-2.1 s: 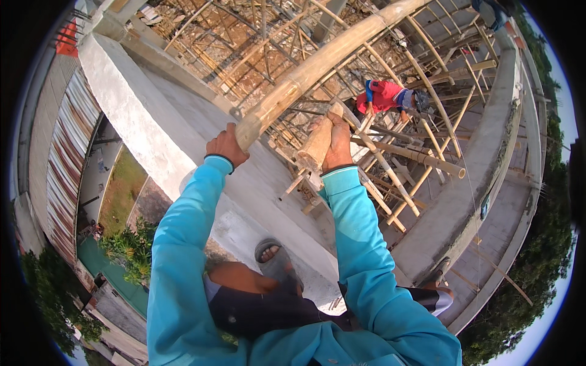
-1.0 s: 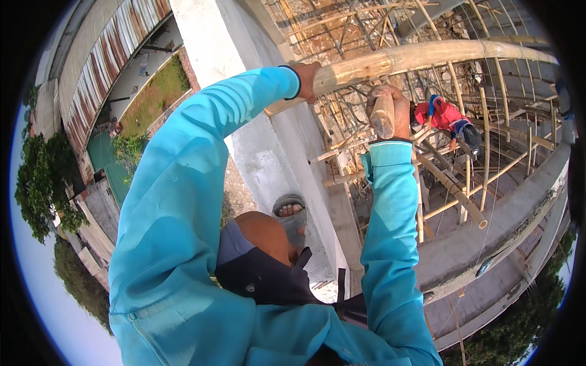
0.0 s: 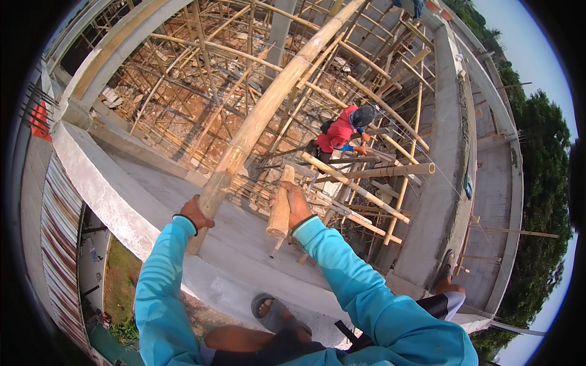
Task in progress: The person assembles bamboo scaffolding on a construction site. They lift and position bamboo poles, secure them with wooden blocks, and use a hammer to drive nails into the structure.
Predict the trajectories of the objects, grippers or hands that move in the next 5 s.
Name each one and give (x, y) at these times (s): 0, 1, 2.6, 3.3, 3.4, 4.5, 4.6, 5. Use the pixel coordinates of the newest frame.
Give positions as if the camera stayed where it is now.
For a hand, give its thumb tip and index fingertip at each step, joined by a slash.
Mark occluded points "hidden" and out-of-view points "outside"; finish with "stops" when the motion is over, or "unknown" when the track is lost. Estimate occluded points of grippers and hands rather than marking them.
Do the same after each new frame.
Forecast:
long thick bamboo pole: (273, 99) (290, 83) (256, 126) (209, 185) (210, 186) (207, 188) (208, 184) (238, 142)
wooden-handled hatchet hammer: (283, 199) (288, 191) (299, 198) (269, 271) (264, 275) (239, 282) (222, 288) (292, 243)
left hand: (215, 224)/(202, 200) (213, 222)/(203, 200) (220, 222)/(216, 207) (218, 204)/(207, 184) (217, 204)/(208, 184) (212, 201)/(201, 181) (213, 204)/(206, 185) (198, 232)/(186, 204)
right hand: (283, 180)/(279, 185) (279, 174)/(275, 177) (294, 178)/(290, 182) (265, 250)/(258, 261) (259, 256)/(252, 267) (228, 262)/(222, 273) (223, 265)/(216, 277) (290, 225)/(285, 233)

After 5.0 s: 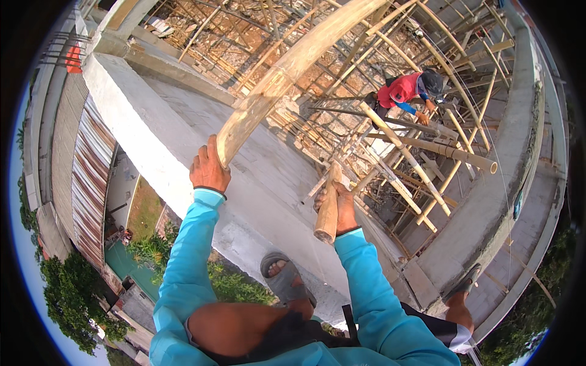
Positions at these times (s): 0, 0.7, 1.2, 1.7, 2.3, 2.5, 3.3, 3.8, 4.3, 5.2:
long thick bamboo pole: (288, 69) (351, 14) (346, 15) (344, 16) (326, 27) (314, 45) (299, 50) (329, 27) (330, 27) (334, 18)
wooden-handled hatchet hammer: (330, 201) (317, 136) (293, 124) (300, 121) (326, 133) (341, 135) (329, 142) (327, 148) (320, 139) (327, 132)
left hand: (223, 166)/(213, 133) (222, 164)/(209, 138) (221, 164)/(207, 139) (219, 163)/(205, 140) (220, 160)/(205, 139) (221, 162)/(207, 141) (221, 161)/(206, 140) (222, 162)/(205, 140) stops
right hand: (333, 179)/(325, 187) (322, 115)/(312, 117) (308, 105)/(297, 109) (310, 100)/(303, 106) (327, 108)/(319, 114) (347, 116)/(335, 117) (334, 116)/(322, 119) (330, 124)/(321, 128) (324, 117)/(313, 120) (325, 114)/(318, 117)

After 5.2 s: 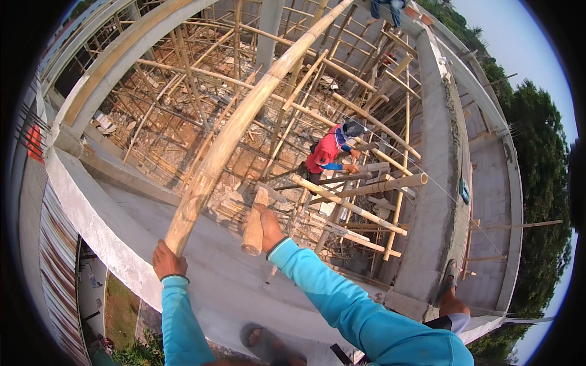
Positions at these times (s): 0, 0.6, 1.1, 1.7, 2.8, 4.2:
long thick bamboo pole: (244, 115) (241, 118) (223, 137) (215, 153) (244, 107) (242, 111)
wooden-handled hatchet hammer: (256, 218) (246, 219) (266, 237) (262, 273) (290, 277) (298, 272)
left hand: (177, 258)/(160, 242) (174, 258)/(157, 241) (172, 255)/(157, 240) (182, 252)/(179, 237) (176, 256)/(168, 240) (174, 255)/(168, 239)
right hand: (250, 204)/(246, 207) (245, 198)/(241, 204) (259, 219)/(257, 226) (253, 269)/(254, 270) (284, 289)/(289, 285) (290, 280)/(292, 280)

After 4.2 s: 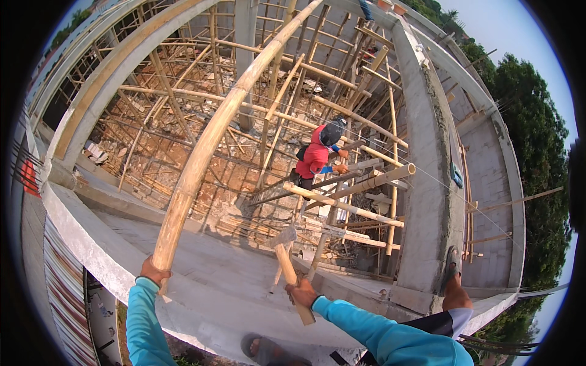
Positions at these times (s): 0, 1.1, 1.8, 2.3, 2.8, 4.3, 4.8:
long thick bamboo pole: (218, 126) (215, 128) (214, 127) (212, 128) (216, 125) (213, 131) (202, 145)
wooden-handled hatchet hammer: (292, 278) (296, 278) (298, 277) (296, 279) (274, 279) (291, 283) (294, 281)
right hand: (285, 287)/(288, 287) (288, 287)/(292, 287) (291, 286)/(294, 286) (288, 285)/(292, 286) (264, 282)/(269, 285) (281, 286)/(284, 288) (285, 282)/(289, 283)

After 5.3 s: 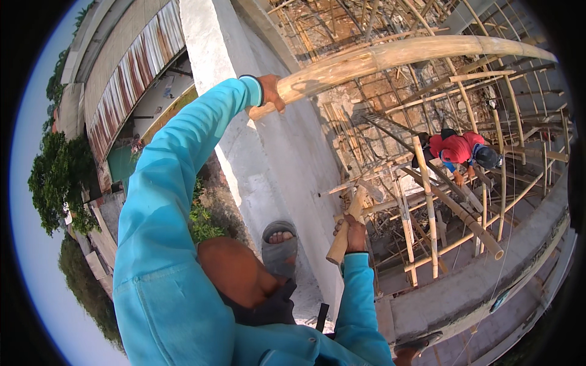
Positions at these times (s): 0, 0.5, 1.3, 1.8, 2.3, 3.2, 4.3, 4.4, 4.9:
long thick bamboo pole: (398, 52) (400, 48) (425, 24) (415, 21) (407, 27) (453, 40) (404, 46) stops
wooden-handled hatchet hammer: (348, 224) (349, 222) (448, 282) (447, 328) (443, 315) (427, 293) (390, 232) (377, 186) (324, 102)
left hand: (282, 111)/(285, 93) (276, 106)/(275, 82) (262, 89)/(267, 71) (260, 87)/(262, 72) (261, 93)/(260, 76) (272, 103)/(268, 81) stops
right hand: (346, 213)/(344, 215) (343, 214)/(342, 217) (446, 276)/(441, 275) (440, 331)/(440, 334) (432, 334)/(437, 332) (413, 317)/(421, 314) (381, 258)/(396, 249) (368, 214)/(382, 205) (325, 124)/(336, 127)

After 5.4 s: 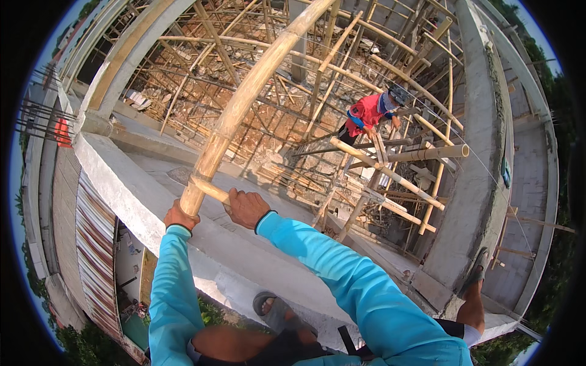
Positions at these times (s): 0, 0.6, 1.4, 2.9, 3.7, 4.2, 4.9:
long thick bamboo pole: (243, 98) (242, 98) (242, 98) (243, 99) (271, 51) (250, 68) (243, 93)
wooden-handled hatchet hammer: (216, 193) (217, 189) (218, 187) (224, 184) (296, 175) (413, 132) (371, 225)
right hand: (229, 208)/(237, 199) (229, 207)/(240, 196) (228, 201)/(237, 189) (235, 200)/(246, 191) (298, 198)/(304, 188) (416, 120)/(416, 124) (370, 210)/(369, 212)

